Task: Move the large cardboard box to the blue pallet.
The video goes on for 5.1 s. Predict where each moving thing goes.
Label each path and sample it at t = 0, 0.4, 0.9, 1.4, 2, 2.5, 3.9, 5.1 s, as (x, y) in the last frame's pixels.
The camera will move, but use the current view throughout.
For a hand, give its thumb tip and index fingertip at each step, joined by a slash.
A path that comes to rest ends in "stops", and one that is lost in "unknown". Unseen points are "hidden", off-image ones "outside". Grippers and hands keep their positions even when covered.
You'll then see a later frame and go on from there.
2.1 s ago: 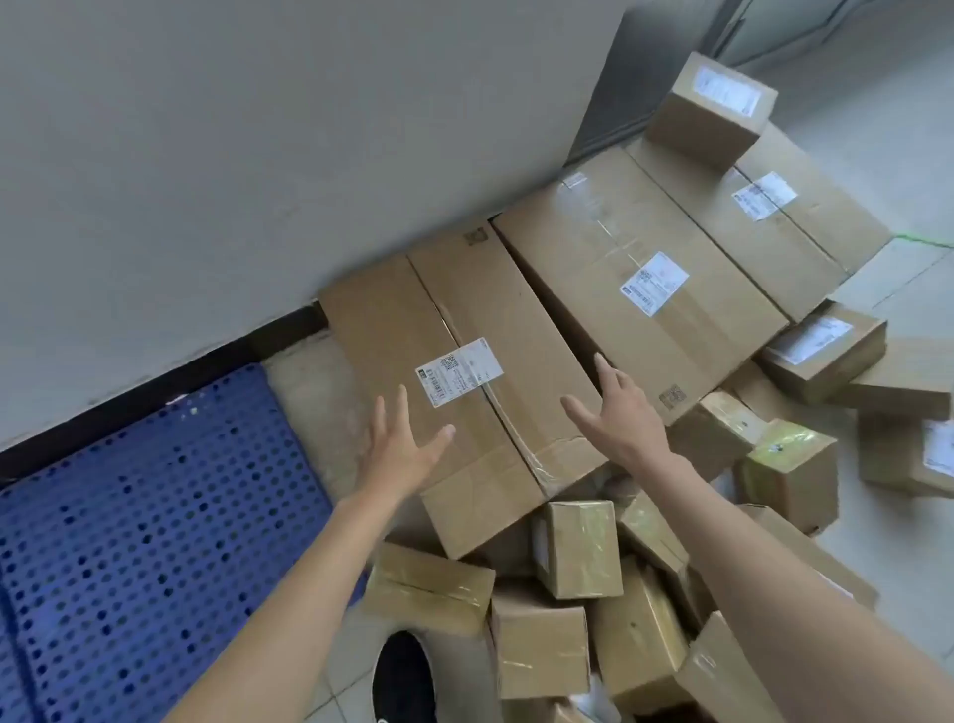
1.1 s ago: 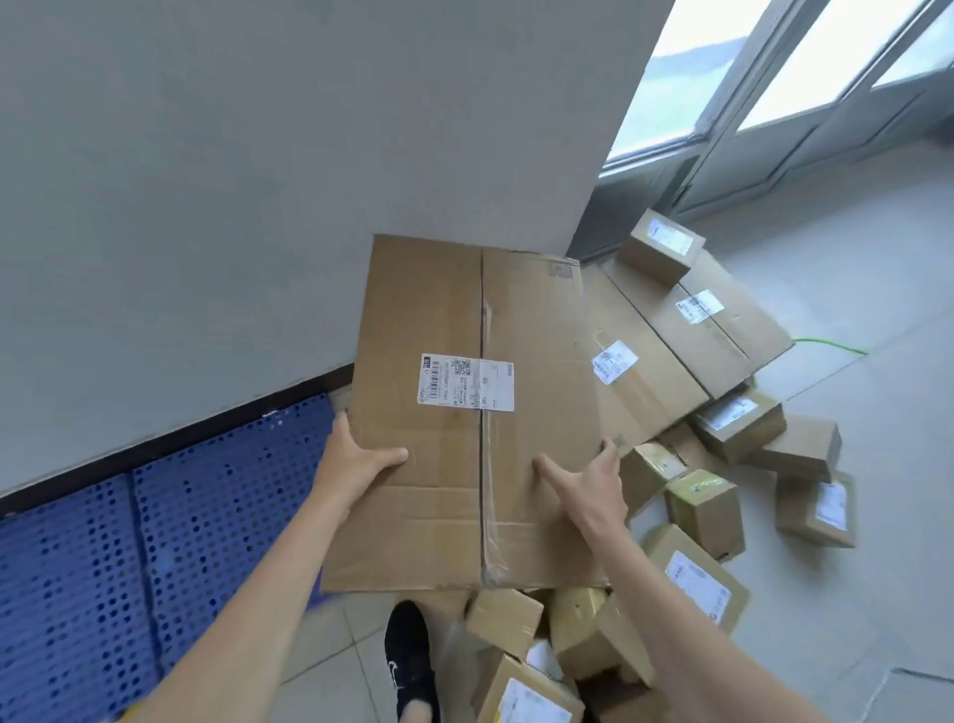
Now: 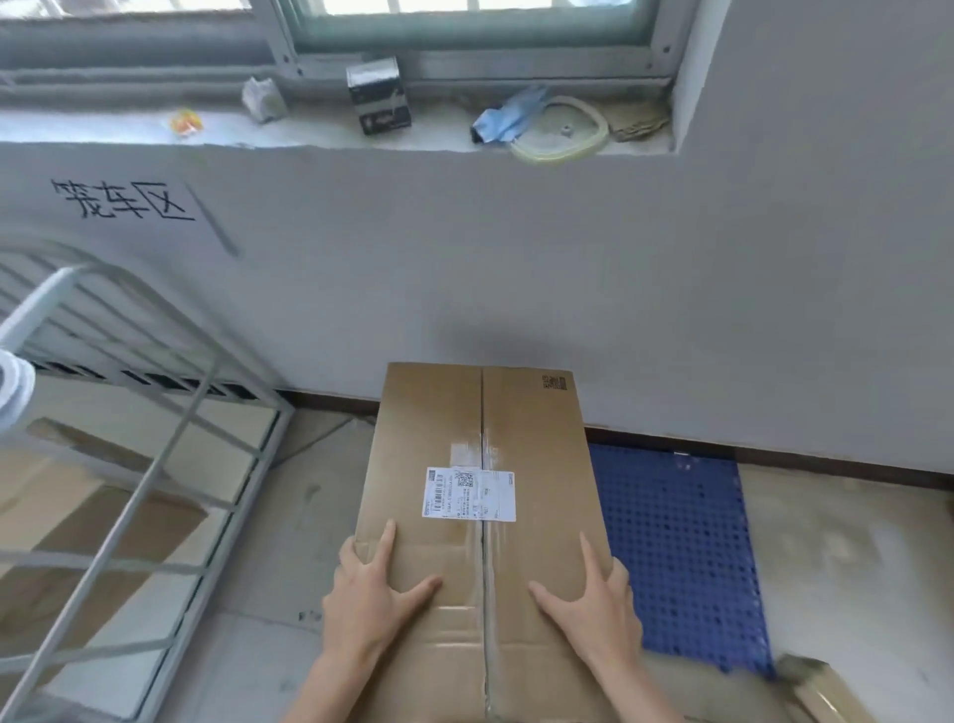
large cardboard box with shipping label: (481, 529) (423, 493) (424, 489) (487, 450) stops
left hand: (440, 577)/(390, 519) (396, 541)/(365, 503) (401, 521)/(377, 490) (436, 498)/(417, 459) outside outside outside outside
right hand: (531, 579)/(589, 531) (453, 534)/(505, 506) (448, 531)/(490, 507) (453, 495)/(488, 463) outside unknown

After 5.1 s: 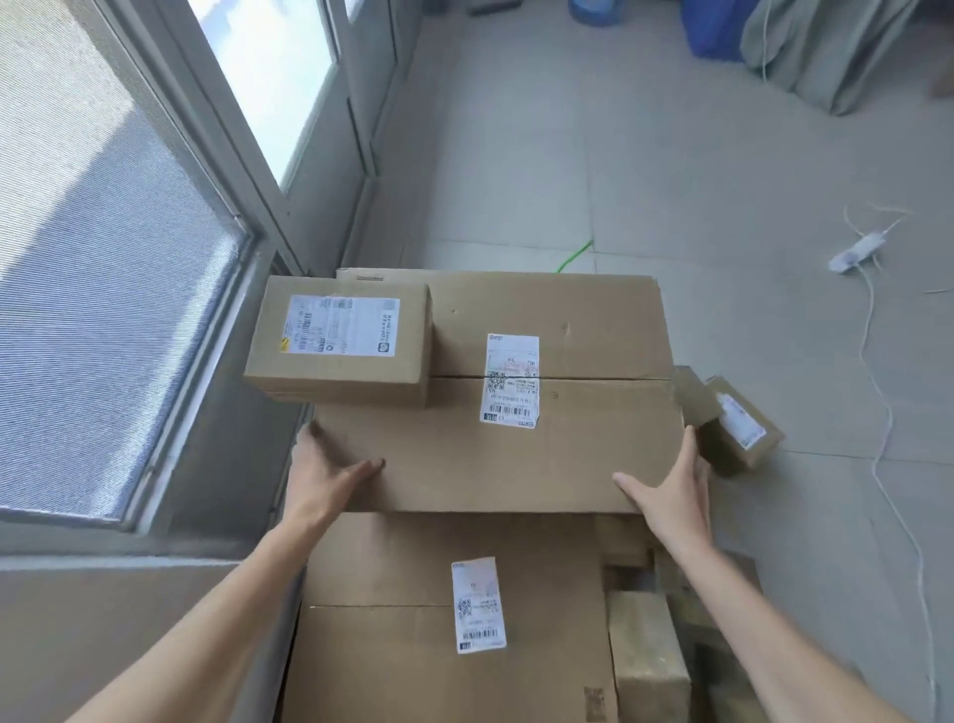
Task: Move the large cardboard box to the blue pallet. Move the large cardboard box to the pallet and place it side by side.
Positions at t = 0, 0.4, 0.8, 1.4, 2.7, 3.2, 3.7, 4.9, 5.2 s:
large cardboard box marked 中关村Z2: (504, 388) outside hidden hidden hidden hidden hidden hidden hidden
small cardboard box marked 2612: (340, 340) (434, 572) hidden hidden outside stops
left hand: (382, 463)/(329, 428) outside unknown
right hand: (615, 475)/(692, 429) outside unknown

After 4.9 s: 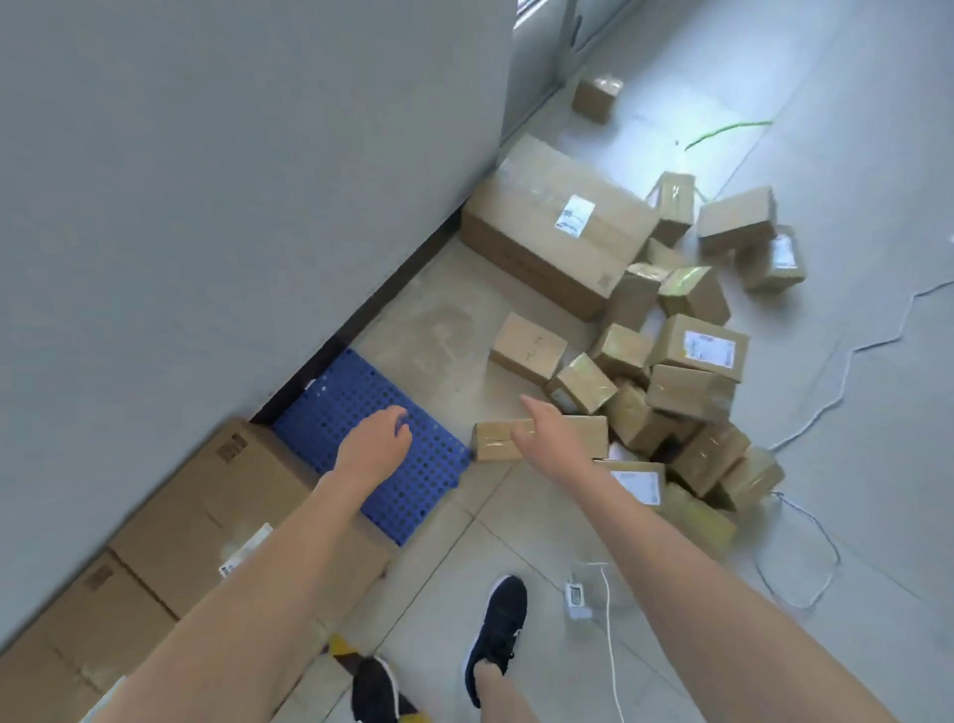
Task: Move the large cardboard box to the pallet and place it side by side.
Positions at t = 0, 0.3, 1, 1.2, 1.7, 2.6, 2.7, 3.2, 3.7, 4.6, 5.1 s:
large cardboard box with brown tape: (556, 224) (556, 224) (556, 224) (556, 224) (520, 278) (520, 269) (504, 286) (429, 404) (414, 431) (400, 432) (410, 438)
left hand: (404, 424)/(403, 412) (528, 249)/(528, 243) (610, 139)/(615, 127) (602, 164)/(605, 149) (594, 193)/(589, 173) (570, 138)/(519, 147) (514, 173)/(460, 181) (332, 381)/(308, 409) (299, 444)/(288, 470) (326, 463)/(298, 476) (338, 470)/(309, 485)
right hand: (517, 428)/(524, 397) (649, 280)/(659, 259) (609, 192)/(621, 210) (598, 219)/(584, 235) (569, 239)/(553, 260) (685, 239)/(696, 265) (651, 239)/(668, 260) (460, 320)/(467, 316) (399, 360)/(411, 353) (389, 374)/(399, 351) (403, 379)/(414, 356)

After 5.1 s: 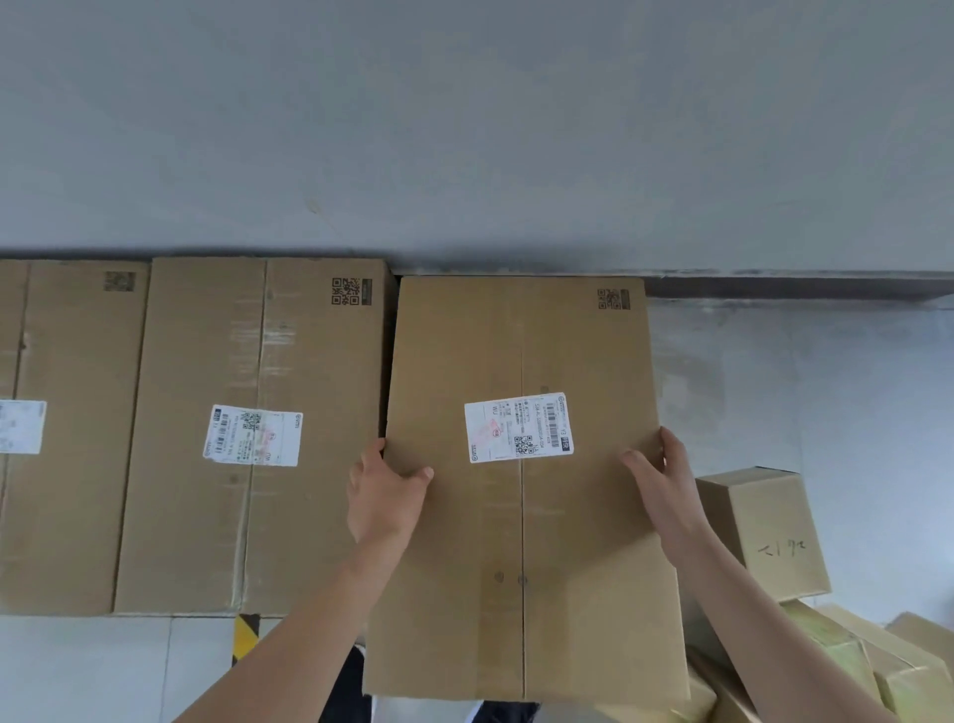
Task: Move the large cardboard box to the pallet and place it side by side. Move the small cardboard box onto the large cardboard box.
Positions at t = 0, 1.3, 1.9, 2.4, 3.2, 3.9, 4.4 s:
large cardboard box with brown tape: (523, 477) (497, 429) stops
small taped box with black-marked label: (644, 651) (644, 651) (644, 651) outside (650, 690) (346, 550) (48, 503)
small box with white and yellow label: outside outside outside outside outside outside (25, 516)
left hand: (426, 465)/(378, 439) (698, 553)/(691, 458) outside outside outside outside/(183, 617) outside
right hand: (623, 451)/(658, 427) outside/(930, 722) outside outside outside outside outside/(52, 460)

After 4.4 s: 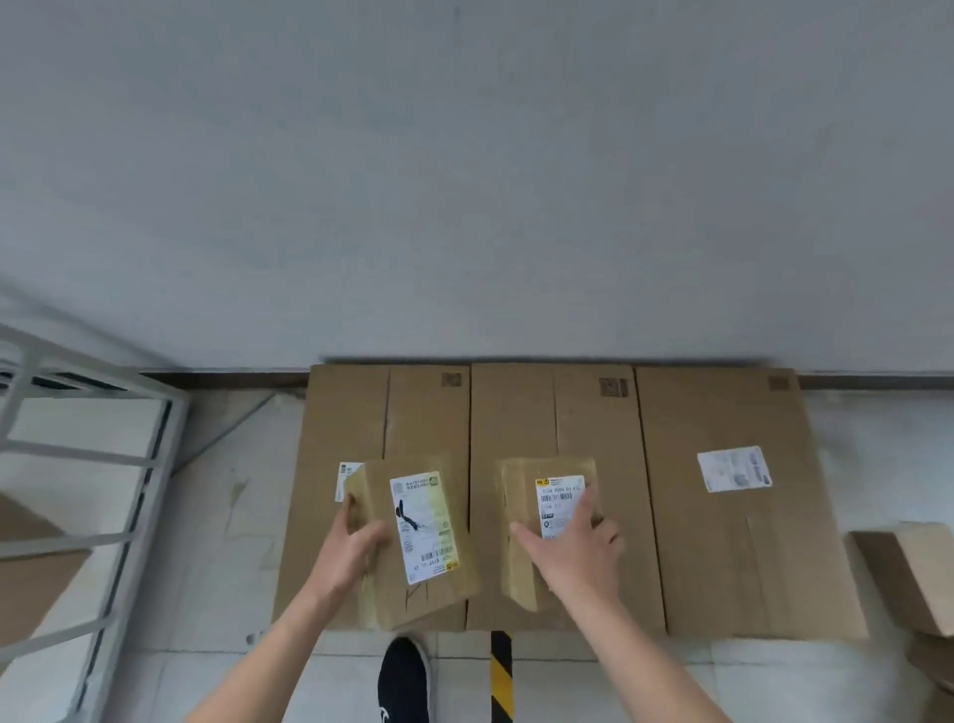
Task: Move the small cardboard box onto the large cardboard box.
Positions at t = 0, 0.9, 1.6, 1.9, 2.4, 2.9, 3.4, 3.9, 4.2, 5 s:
small cardboard box marked 2612: (909, 574) (909, 574) (909, 574) (909, 574) (909, 574) (909, 574) (909, 574) (929, 570) outside (888, 474)
small taped box with black-marked label: (413, 540) (353, 396) (339, 390) stops
small box with white and yellow label: (547, 525) (409, 390) (393, 387) stops
left hand: (391, 530)/(374, 491) (305, 443)/(293, 394) (357, 439)/(349, 395) (483, 434)/(479, 383) outside outside outside (932, 598)/outside outside (947, 485)/(833, 397)
right hand: (512, 522)/(594, 485) (375, 447)/(405, 405) (414, 430)/(437, 398) (552, 441)/(571, 415) outside outside outside outside outside outside

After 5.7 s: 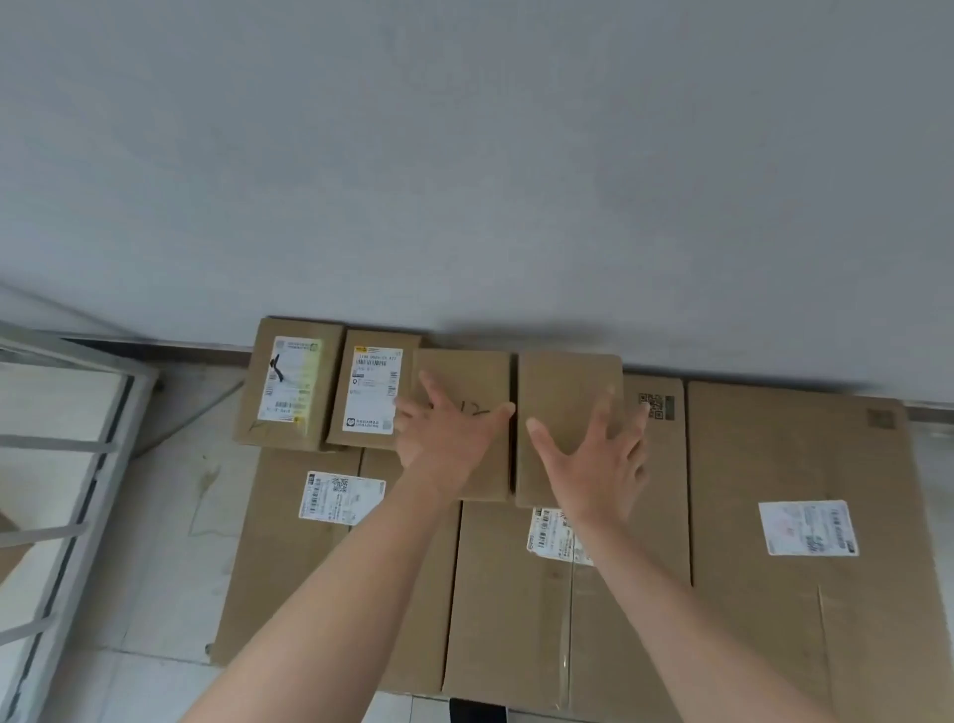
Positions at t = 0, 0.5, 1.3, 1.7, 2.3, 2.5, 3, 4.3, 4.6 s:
small cardboard box marked 2612: (462, 422) (461, 395) (495, 404) stops
small box with yellowish tape: outside outside outside outside outside outside outside (702, 493) (645, 439)
small taped box with handwritten number: outside outside outside outside outside outside outside (887, 531) (752, 457)
left hand: (511, 407)/(421, 373) (466, 463)/(459, 396) (837, 525)/(823, 458) outside outside outside outside (770, 602)/(770, 494) (699, 512)/(713, 425)
right hand: (532, 422)/(608, 391) (530, 466)/(552, 406) (953, 578)/outside outside outside outside outside (871, 622)/outside (775, 507)/(818, 448)

